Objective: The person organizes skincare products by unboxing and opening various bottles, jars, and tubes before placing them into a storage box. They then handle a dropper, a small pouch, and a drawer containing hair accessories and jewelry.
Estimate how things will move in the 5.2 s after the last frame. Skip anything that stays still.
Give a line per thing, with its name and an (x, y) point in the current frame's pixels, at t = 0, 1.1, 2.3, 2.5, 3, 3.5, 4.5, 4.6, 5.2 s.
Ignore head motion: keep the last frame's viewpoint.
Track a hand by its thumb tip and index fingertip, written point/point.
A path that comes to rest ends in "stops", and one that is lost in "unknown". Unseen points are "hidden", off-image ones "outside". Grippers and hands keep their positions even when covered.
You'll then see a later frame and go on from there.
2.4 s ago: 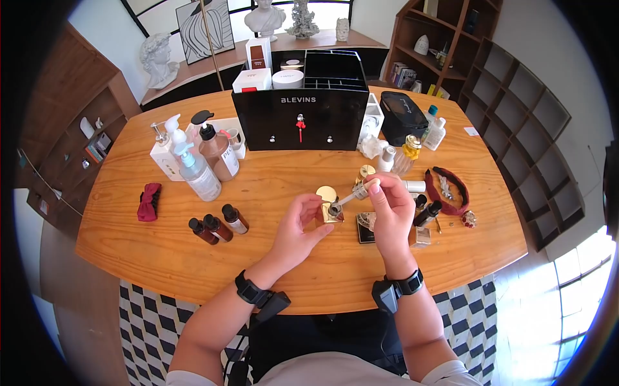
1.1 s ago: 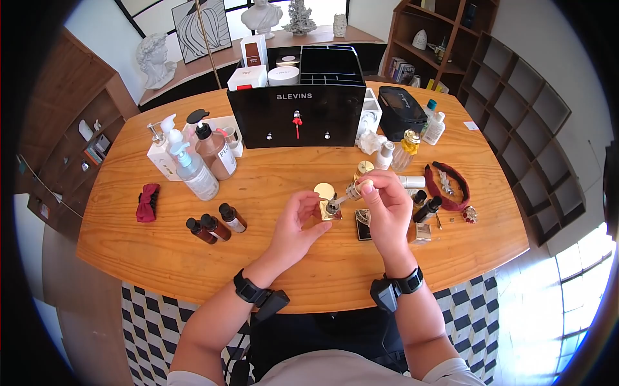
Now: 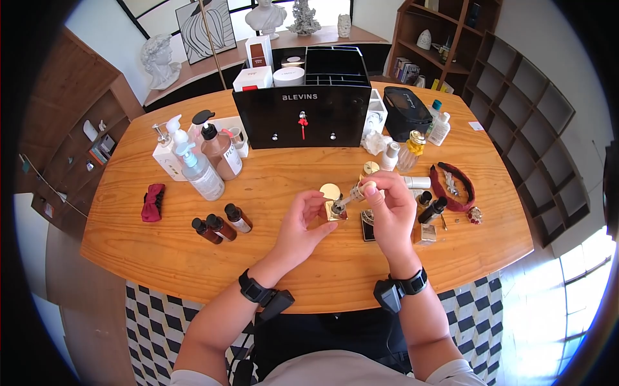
right hand: (366, 187)/(365, 185) (364, 188)/(363, 185) (348, 192)/(353, 188) (364, 186)/(367, 184) (369, 185)/(374, 185) (370, 186)/(374, 186) (369, 187)/(374, 188) (370, 186)/(374, 188) (363, 189)/(369, 191)

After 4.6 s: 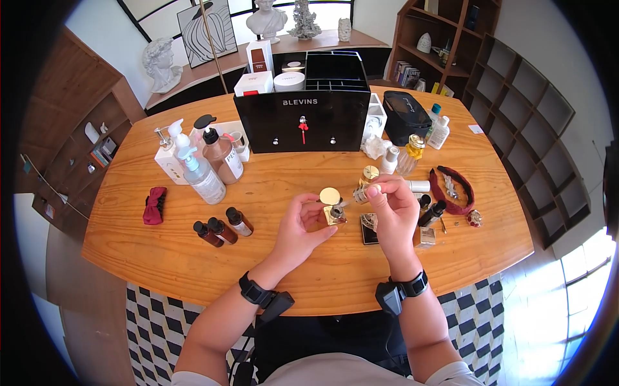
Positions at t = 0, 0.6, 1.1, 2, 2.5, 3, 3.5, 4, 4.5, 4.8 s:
gold dropper cap with pipette: (362, 195) (358, 197) (338, 206) (346, 200) (357, 195) (357, 194) (354, 196) (336, 206) (334, 207) (342, 200)
right hand: (368, 190)/(373, 192) (362, 193)/(368, 195) (339, 205)/(344, 203) (352, 194)/(361, 192) (366, 190)/(373, 190) (367, 189)/(374, 190) (362, 191)/(369, 191) (342, 203)/(347, 201) (338, 206)/(346, 199) (347, 198)/(355, 194)

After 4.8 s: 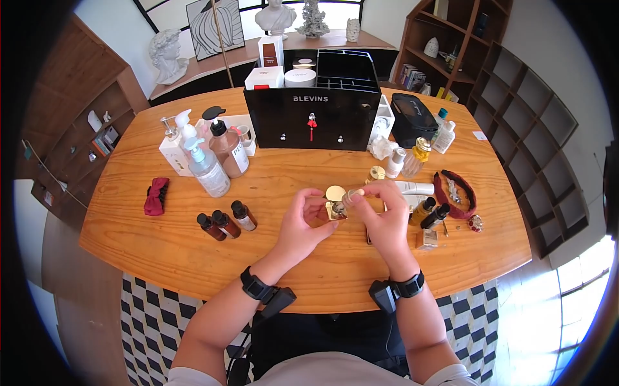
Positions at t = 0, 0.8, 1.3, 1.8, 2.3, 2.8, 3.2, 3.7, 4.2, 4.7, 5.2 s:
square gold serum bottle: (336, 211) (336, 211) (336, 212) (335, 212) (336, 212) (336, 212) (336, 212) (337, 212) (336, 212) (339, 230) (331, 236)
gold dropper cap with pipette: (350, 198) (362, 194) (355, 198) (341, 204) (345, 201) (363, 194) (363, 194) (349, 202) (340, 204) (346, 207) (345, 208)
right hand: (356, 197)/(363, 193) (370, 189)/(378, 190) (361, 196)/(367, 195) (345, 205)/(354, 197) (349, 201)/(356, 197) (371, 191)/(378, 190) (371, 190)/(378, 191) (355, 199)/(360, 197) (348, 201)/(355, 192) (353, 201)/(353, 193) (353, 204)/(348, 189)

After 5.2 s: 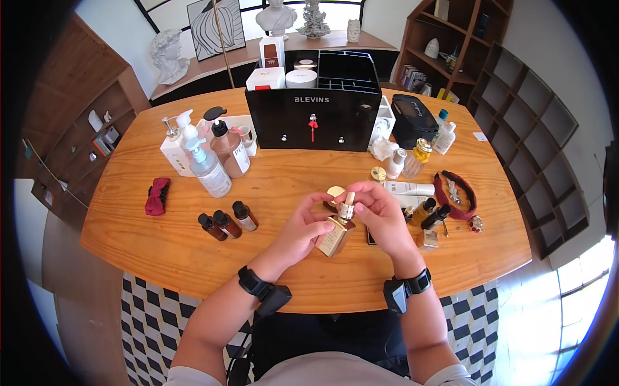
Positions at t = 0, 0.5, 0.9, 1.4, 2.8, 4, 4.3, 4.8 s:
square gold serum bottle: (332, 236) (336, 237) (335, 233) (336, 234) (333, 231) (355, 186) (350, 92) (302, 67)
gold dropper cap with pipette: (346, 208) (347, 209) (344, 205) (344, 206) (344, 205) (360, 173) (348, 62) (301, 48)
right hand: (354, 204)/(349, 190) (353, 209)/(352, 189) (348, 210)/(353, 175) (349, 210)/(348, 180) (347, 212)/(349, 184) (359, 172)/(366, 172) (346, 46)/(353, 51) (299, 38)/(307, 40)

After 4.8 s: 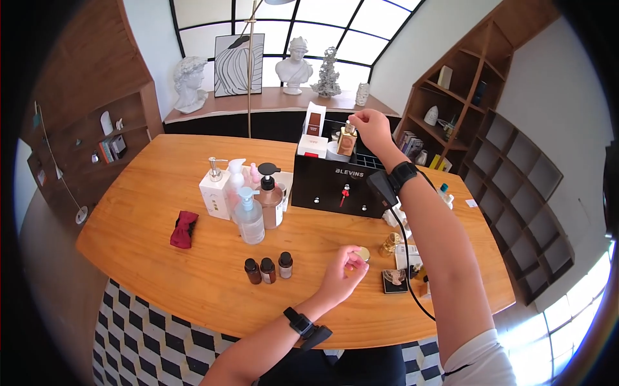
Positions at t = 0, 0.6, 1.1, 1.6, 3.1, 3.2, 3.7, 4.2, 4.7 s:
square gold serum bottle: (346, 143) (350, 151) stops
gold dropper cap with pipette: (349, 126) (353, 136) (350, 143) stops
pair of small amber bottles with black caps: (260, 271) (260, 271) (260, 271) (260, 271) (221, 251) stops
small amber bottle with white label: (285, 265) (285, 265) (285, 265) (285, 265) (285, 265) (285, 265) (283, 261) (276, 263) (273, 258)
left hand: (367, 267)/(360, 252) (366, 266)/(360, 252) (364, 264)/(359, 251) (361, 262)/(358, 252) (228, 254)/(220, 239) (224, 251)/(212, 232) (295, 270)/(278, 244) (290, 266)/(284, 247) (357, 254)/(361, 253)
right hand: (352, 120)/(355, 121) (354, 128)/(358, 131) (355, 142)/(361, 137) (369, 254)/(377, 268) (376, 265)/(384, 274) (377, 265)/(385, 274) (376, 263)/(383, 258) (361, 263)/(369, 252) (366, 264)/(371, 247)

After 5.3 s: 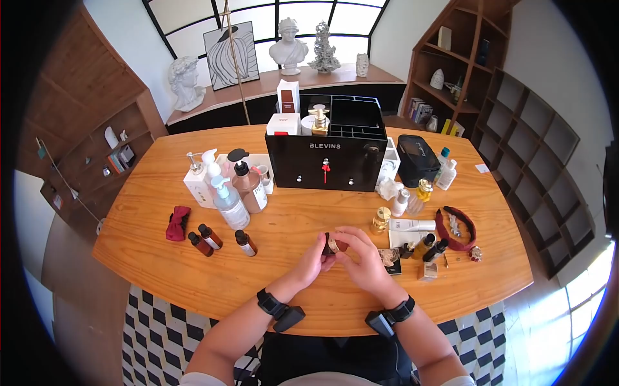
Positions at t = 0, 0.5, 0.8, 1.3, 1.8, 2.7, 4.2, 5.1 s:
small brown cream jar: (328, 245) (332, 245) (321, 235) (309, 238) (307, 238) (323, 231) (299, 245) (324, 233)
round gold jar lid: (334, 244) (341, 242) (363, 233) (357, 236) (366, 236) (364, 237) (356, 240) (357, 235)
left hand: (320, 231)/(341, 249) (325, 234)/(341, 243) (306, 222)/(332, 238) (293, 218)/(330, 234) (290, 217)/(327, 237) (318, 239)/(323, 221) (279, 258)/(311, 235) (308, 224)/(331, 220)
right hand: (336, 254)/(337, 234) (342, 254)/(347, 229) (355, 244)/(361, 220) (374, 234)/(355, 224) (387, 224)/(357, 233) (382, 228)/(357, 232) (372, 239)/(352, 230) (370, 237)/(356, 221)

